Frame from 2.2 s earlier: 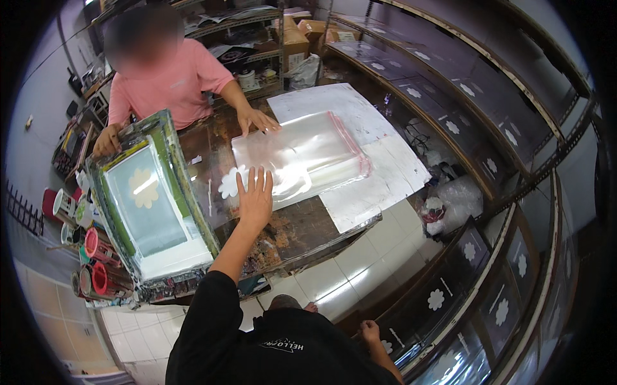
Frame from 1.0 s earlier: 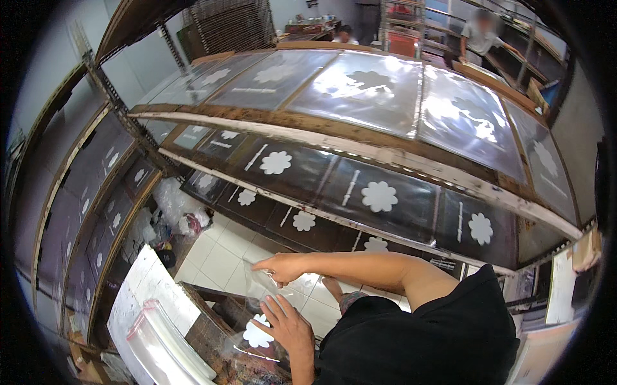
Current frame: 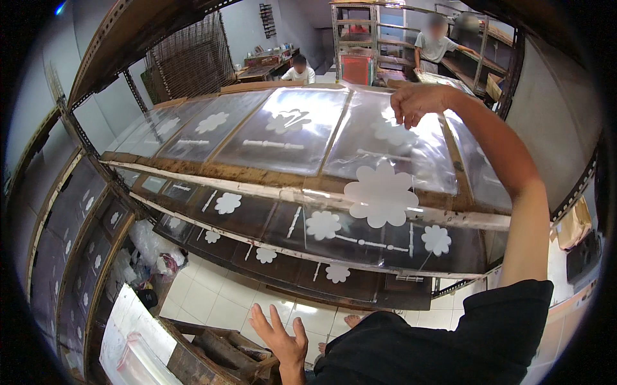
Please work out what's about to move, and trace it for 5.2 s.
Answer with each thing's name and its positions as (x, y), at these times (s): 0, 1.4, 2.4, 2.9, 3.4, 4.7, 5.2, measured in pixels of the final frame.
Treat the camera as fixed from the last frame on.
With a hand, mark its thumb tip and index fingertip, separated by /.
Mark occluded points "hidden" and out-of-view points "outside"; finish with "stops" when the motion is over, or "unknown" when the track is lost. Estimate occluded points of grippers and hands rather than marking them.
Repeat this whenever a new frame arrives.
clear plastic bag with white flower print: (381, 189) (392, 136) (384, 136) stops
clear plastic bag with white flower print: hidden hidden hidden hidden hidden outside (200, 345)
left hand: (297, 319)/(271, 306) (327, 317)/(313, 310) (315, 321)/(304, 312) (293, 327)/(279, 321) (246, 348)/(232, 348) (178, 384)/(165, 383) (229, 317)/(209, 309)
right hand: (405, 117)/(400, 118) (404, 94)/(404, 97) (478, 140)/(482, 130) (489, 117)/(489, 110) unknown

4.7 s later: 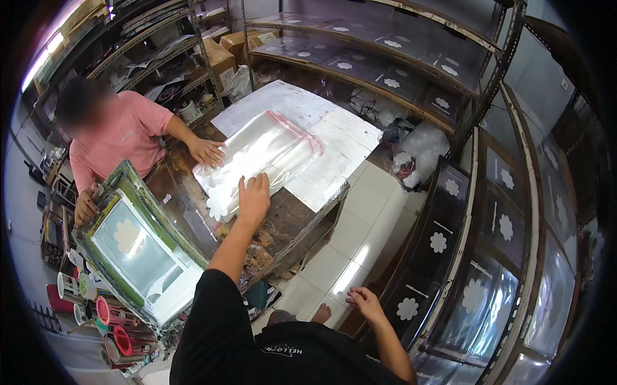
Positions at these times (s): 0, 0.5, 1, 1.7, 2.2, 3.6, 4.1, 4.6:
clear plastic bag with white flower print: (229, 193) (311, 260) outside hidden hidden hidden hidden hidden
left hand: (264, 192)/(264, 175) (346, 303)/(359, 286) (302, 383)/(327, 372) (288, 350)/(292, 342) (274, 339)/(273, 331) (290, 338)/(293, 329) (281, 328)/(284, 319) (307, 288)/(307, 279)
right hand: (352, 295)/(351, 291) (375, 271)/(370, 259) outside unknown

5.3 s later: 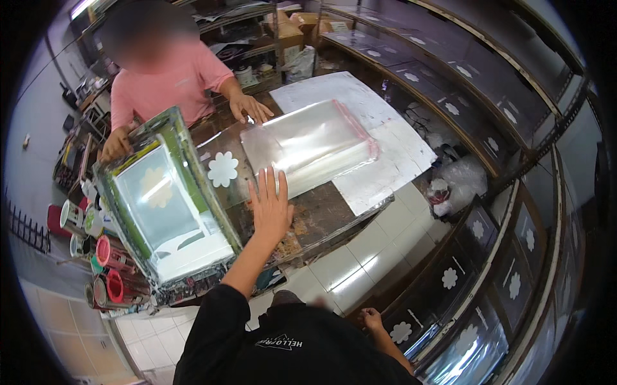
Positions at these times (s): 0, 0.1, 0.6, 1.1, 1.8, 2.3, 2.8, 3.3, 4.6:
clear plastic bag with white flower print: (232, 166) (232, 166) (310, 183) (347, 319) outside outside outside outside outside
left hand: (293, 209)/(284, 177) (294, 200)/(289, 168) (327, 208)/(334, 191) (326, 320)/(347, 312) (266, 346)/(283, 342) (220, 329)/(225, 323) (221, 329)/(223, 324) (222, 330)/(224, 324) (272, 335)/(278, 328)
right hand: (362, 310)/(362, 308) (363, 313)/(363, 311) (377, 289)/(374, 282) (369, 307)/(371, 296) outside unknown

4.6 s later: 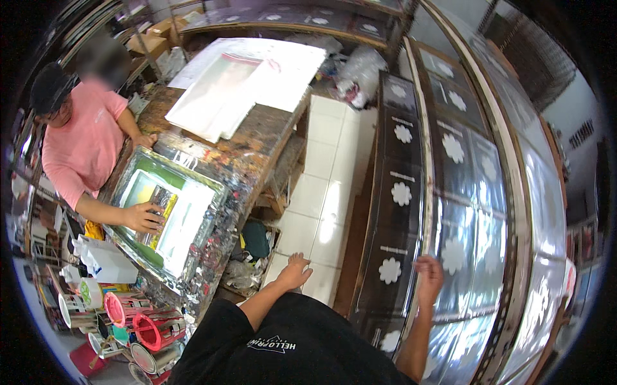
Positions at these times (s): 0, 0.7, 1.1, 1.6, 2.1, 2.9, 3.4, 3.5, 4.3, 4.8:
clear plastic bag with white flower print: hidden hidden hidden hidden (196, 133) (310, 157) (445, 282) (451, 315) (425, 370) (425, 370)
left hand: (309, 271)/(307, 262) (293, 206)/(286, 192) (285, 199)/(277, 184) (283, 190)/(275, 179) (226, 124)/(217, 106) (336, 195)/(347, 175) (333, 252)/(343, 238) (321, 253)/(328, 241) (289, 265)/(289, 261) (284, 271)/(284, 266)
right hand: (424, 264)/(421, 259) (360, 263)/(359, 264) (352, 246)/(352, 245) (361, 222)/(360, 222) (360, 230)/(359, 230) (364, 156)/(358, 151) (445, 341)/(454, 334) (437, 373)/(447, 366) outside outside

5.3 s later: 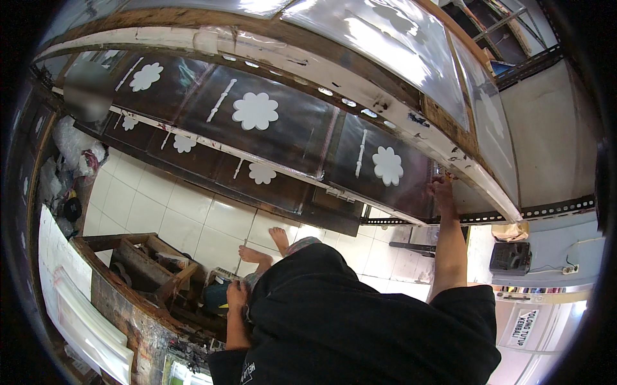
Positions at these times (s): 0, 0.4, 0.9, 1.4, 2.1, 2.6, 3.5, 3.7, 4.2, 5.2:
clear plastic bag with white flower print: hidden hidden hidden hidden hidden (132, 361) (115, 263) (127, 194) (251, 109) (269, 111)
left hand: (242, 283)/(237, 281) (242, 280)/(237, 277) (220, 264)/(213, 261) (205, 271)/(199, 270) (165, 277)/(160, 279) (116, 330)/(97, 340) (148, 230)/(123, 217) (187, 226)/(159, 203) (208, 250)/(198, 242) (234, 271)/(230, 270)
right hand: (431, 183)/(430, 177) (422, 163)/(422, 156) (229, 168)/(223, 166) (214, 232)/(211, 233) (198, 196)/(197, 197) (205, 200)/(202, 199) (111, 205)/(106, 208) (157, 135)/(146, 127) (342, 71)/(337, 63) (354, 76)/(359, 66)

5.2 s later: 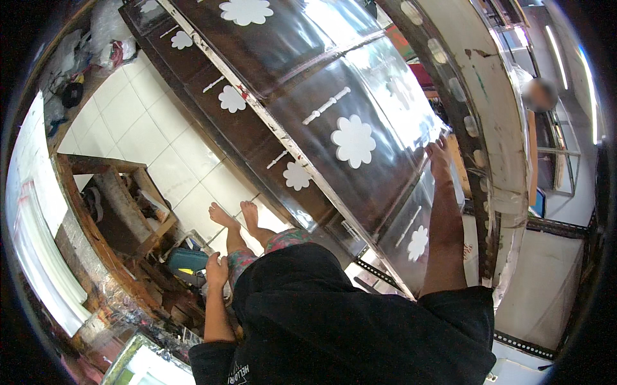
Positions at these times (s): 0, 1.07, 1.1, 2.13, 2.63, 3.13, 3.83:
clear plastic bag with white flower print: hidden hidden hidden hidden hidden (78, 344) (77, 277)
left hand: (223, 257)/(218, 252) (222, 263)/(217, 259) (222, 263)/(217, 259) (221, 262)/(216, 259) (183, 245)/(174, 237) (85, 286)/(64, 296) (104, 256)/(88, 236)
right hand: (433, 143)/(440, 135) (413, 152)/(418, 144) (413, 151)/(418, 143) (412, 151)/(417, 139) (388, 94)/(390, 81) (213, 149)/(202, 138) (93, 204)/(86, 196)

